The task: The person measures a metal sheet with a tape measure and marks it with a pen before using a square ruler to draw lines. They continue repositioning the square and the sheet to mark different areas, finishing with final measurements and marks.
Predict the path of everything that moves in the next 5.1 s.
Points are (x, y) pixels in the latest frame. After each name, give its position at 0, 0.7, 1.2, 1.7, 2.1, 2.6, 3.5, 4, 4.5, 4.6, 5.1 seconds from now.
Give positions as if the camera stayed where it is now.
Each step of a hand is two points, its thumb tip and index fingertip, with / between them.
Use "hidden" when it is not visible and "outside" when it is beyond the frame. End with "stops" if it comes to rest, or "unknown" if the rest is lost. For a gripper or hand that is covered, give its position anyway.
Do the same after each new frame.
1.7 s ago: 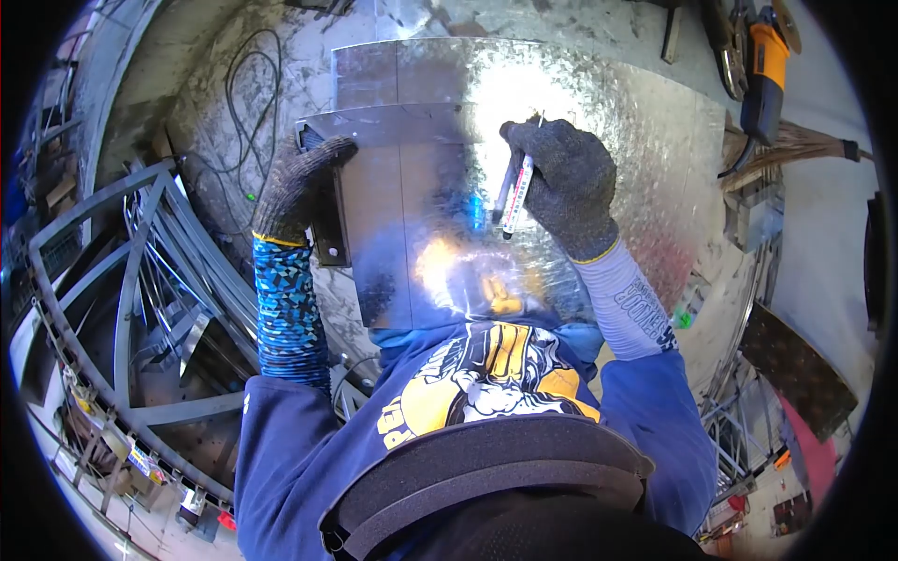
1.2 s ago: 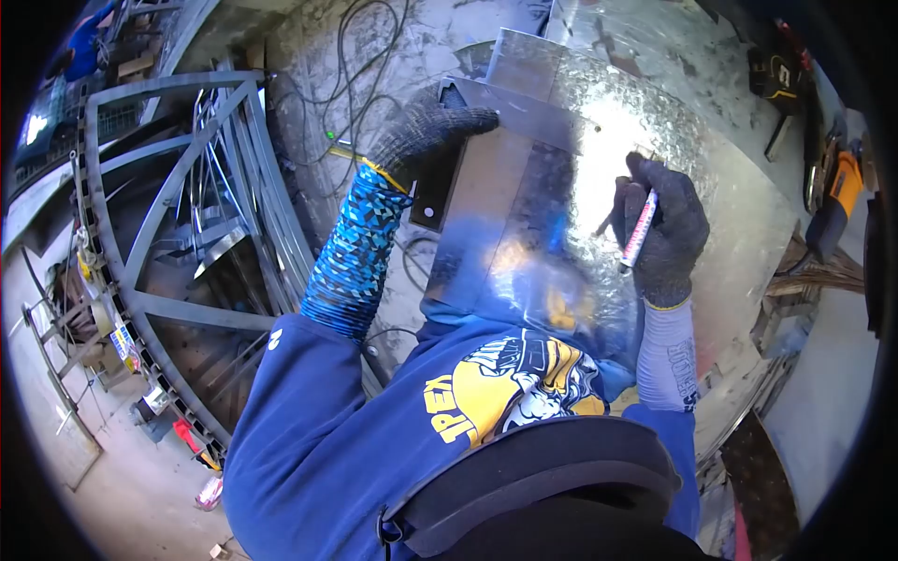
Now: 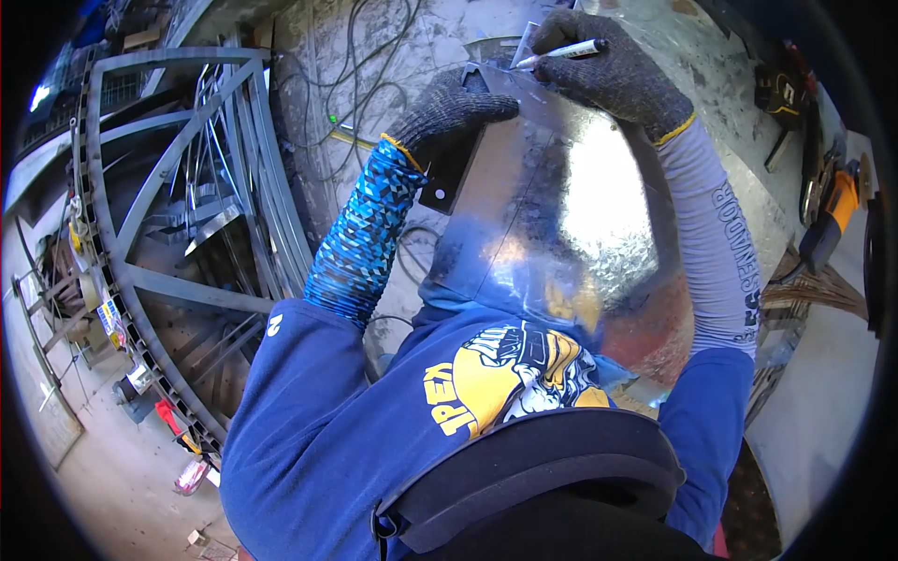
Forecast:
steel try square with black handle: (522, 93) (531, 97) (535, 100) (540, 101) (541, 105) (542, 106) (535, 97) (529, 94) (533, 96) (535, 97) (542, 106)
white marker pen: (564, 53) (639, 90) (700, 142) (725, 160) (739, 177) (740, 179) (632, 64) (530, 22) (554, 35) (578, 45) (780, 328)
left hand: (517, 108)/(506, 96) (512, 106)/(510, 99) (515, 104)/(511, 103) (512, 105)/(508, 99) (507, 103)/(507, 97) (507, 105)/(509, 97) (513, 104)/(511, 99) (511, 103)/(508, 96) (509, 104)/(512, 94) (508, 104)/(510, 94) (493, 104)/(492, 100)
right hand: (538, 65)/(538, 57) (606, 101)/(612, 92) (686, 152)/(687, 144) (712, 169)/(714, 163) (727, 187)/(727, 177) (730, 191)/(728, 180) (608, 94)/(607, 90) (510, 52)/(519, 48) (532, 64)/(536, 62) (558, 78)/(560, 73) (775, 312)/(774, 304)

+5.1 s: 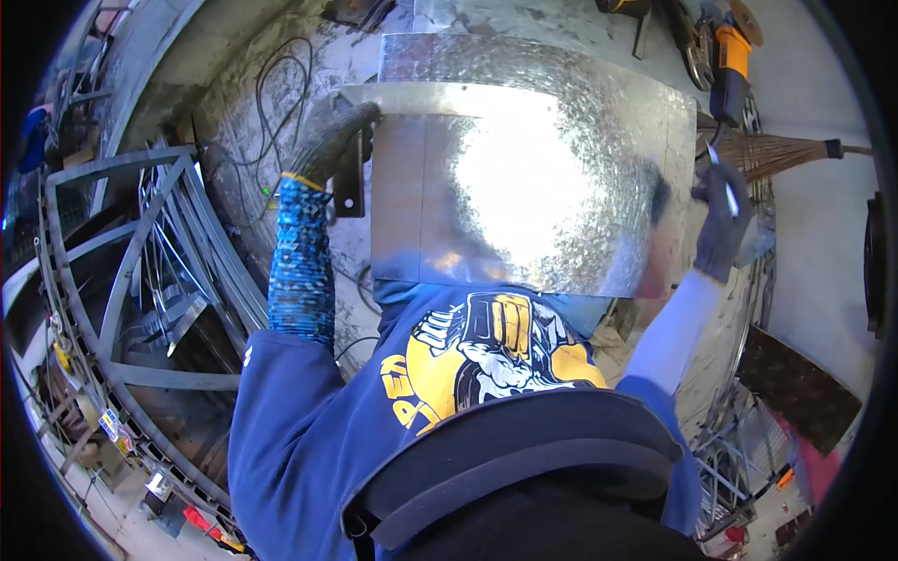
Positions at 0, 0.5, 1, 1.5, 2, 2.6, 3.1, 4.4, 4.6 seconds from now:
galvanized metal sheet: (530, 165) (532, 162) (520, 157) (510, 155) stops
steel try square with black handle: (414, 98) (429, 142) (413, 130) (399, 130) (340, 118) (691, 171) (722, 214) (636, 131) (631, 130)
white marker pen: (725, 185) (695, 214) (688, 223) (680, 225) (725, 212) (702, 267) (775, 302) (689, 174) (683, 176)
left hand: (372, 112)/(373, 111) (376, 157)/(378, 148) (355, 140)/(357, 127) (334, 134)/(332, 126) (370, 120)/(335, 95) (699, 231)/(672, 212) (647, 198)/(679, 154) (573, 141)/(595, 122) (569, 140)/(589, 119)
right hand: (711, 174)/(707, 168) (682, 207)/(682, 203) (675, 208)/(673, 201) (667, 215)/(675, 203) (677, 218)/(726, 162) (653, 254)/(717, 239) (757, 284)/(773, 275) (667, 169)/(685, 154) (659, 172)/(684, 155)

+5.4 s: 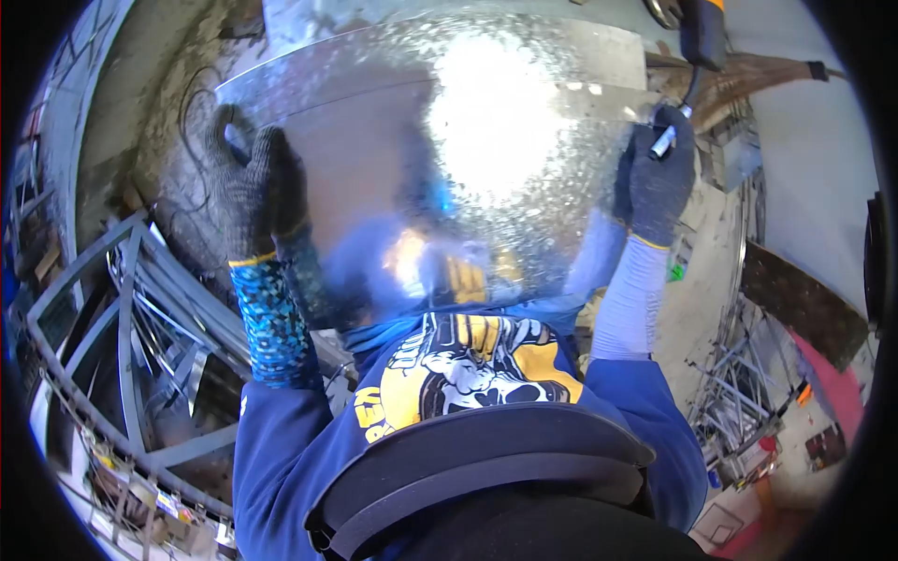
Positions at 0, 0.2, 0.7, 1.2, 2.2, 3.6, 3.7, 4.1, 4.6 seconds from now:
steel try square with black handle: (582, 101) (584, 96) (565, 88) (584, 87) (574, 87) (564, 84) stops
white marker pen: (669, 135) (664, 132) (663, 124) (661, 124) (661, 112) stops
left hand: (274, 130)/(235, 109) (407, 115)/(391, 77) (431, 121)/(430, 94) (435, 122)/(444, 97) (435, 120)/(441, 95) (445, 117)/(437, 97) stops
right hand: (644, 129)/(662, 113) (644, 125)/(661, 108) (642, 117)/(659, 100) (643, 114)/(658, 99) (623, 99)/(663, 90) stops

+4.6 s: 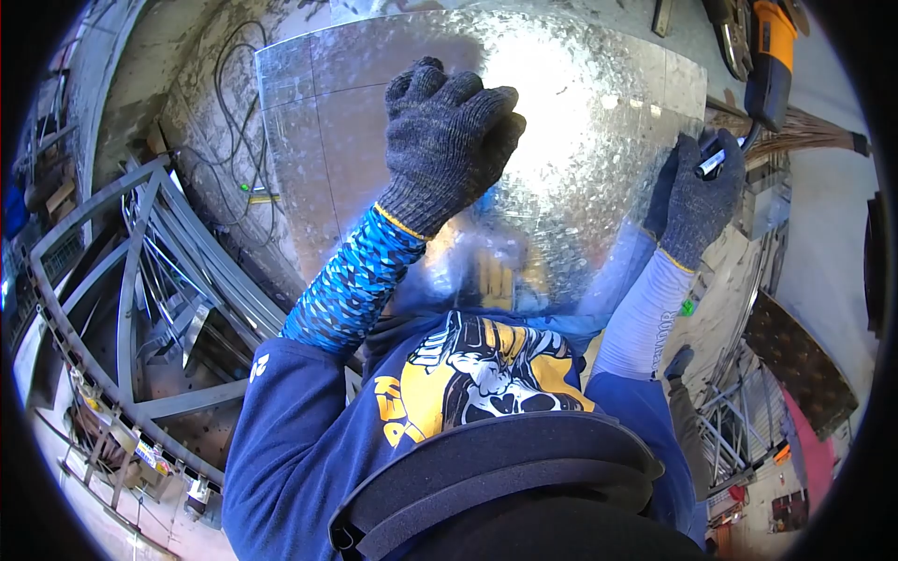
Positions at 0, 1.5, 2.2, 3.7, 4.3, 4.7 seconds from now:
steel try square with black handle: (634, 115) (645, 119) (633, 116) (545, 92) (576, 99) (581, 99)
white marker pen: (716, 160) (713, 161) (715, 159) (572, 69) (611, 73) (584, 63)
right hand: (685, 137)/(722, 133) (682, 137)/(720, 135) (683, 137)/(720, 133) (551, 88)/(539, 62) (598, 82)/(585, 65) (572, 77)/(561, 56)

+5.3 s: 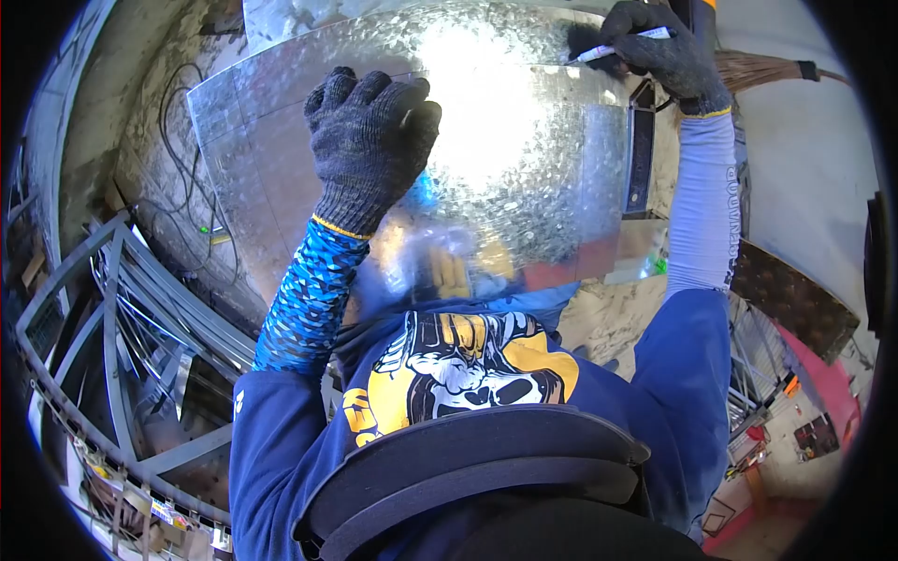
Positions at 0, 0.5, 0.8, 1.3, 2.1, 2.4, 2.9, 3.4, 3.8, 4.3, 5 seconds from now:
galvanized metal sheet: (428, 157) (428, 157) (428, 157) (428, 157) (428, 157) (428, 157) (428, 157) (428, 157) (428, 157) (428, 157) (428, 129)
steel try square with black handle: (564, 84) (568, 85) (567, 85) (567, 84) (576, 85) (580, 86) (581, 85) (581, 86) (556, 92) (587, 99) (596, 161)
white marker pen: (620, 45) (575, 33) (577, 31) (618, 39) (657, 51) (631, 44) (666, 55) (692, 55) (681, 111) (679, 153) (661, 231)
left hand: (429, 106)/(422, 90) (430, 106)/(423, 90) (429, 106)/(422, 89) (427, 106)/(423, 88) (428, 102)/(425, 91) (428, 102)/(427, 92) (430, 106)/(425, 91) (430, 102)/(427, 93) (429, 108)/(419, 91) (434, 202)/(430, 166) (383, 15)/outside
right hand: (613, 50)/(607, 43) (564, 36)/(555, 31) (574, 43)/(561, 40) (603, 48)/(597, 40) (643, 55)/(637, 47) (624, 48)/(609, 39) (650, 56)/(649, 54) (674, 55)/(678, 54) (651, 112)/(666, 92) (637, 162)/(671, 134) (634, 228)/(661, 213)

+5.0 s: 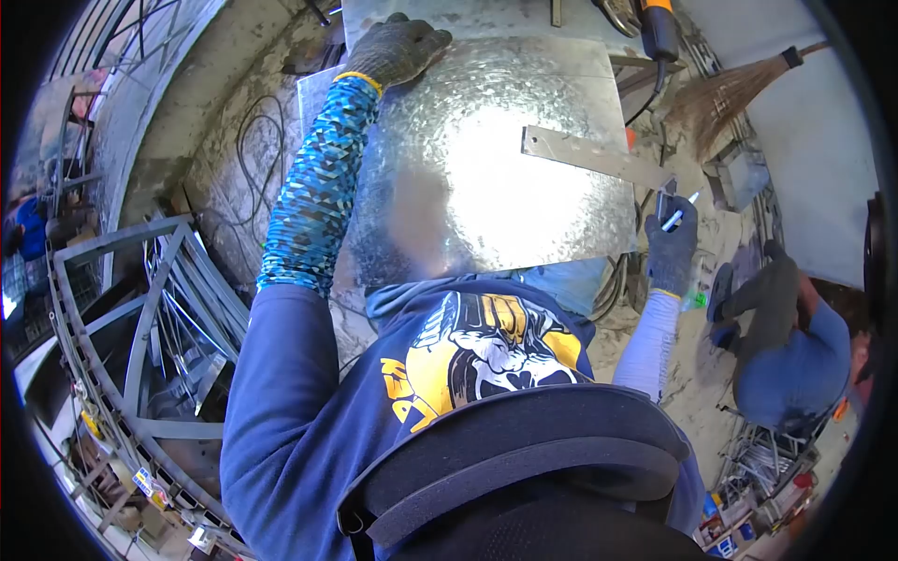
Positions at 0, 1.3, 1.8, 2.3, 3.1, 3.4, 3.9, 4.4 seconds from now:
galvanized metal sheet: (474, 154) (394, 36) (248, 46) (384, 63) (453, 100) (455, 106) (460, 107) (379, 136)
steel try square with black handle: (610, 161) (714, 172) (706, 157) (722, 140) (734, 148) (721, 139) (690, 117) outside
white marker pen: (678, 215) (654, 239) (657, 229) (673, 226) (678, 238) (675, 236) (643, 209) (613, 87)
right hand: (653, 216)/(674, 199) (665, 212)/(668, 204) (668, 198)/(675, 190) (685, 192)/(689, 181) (689, 201)/(693, 188) (682, 197)/(691, 187) (651, 171)/(658, 164) (611, 47)/(610, 36)

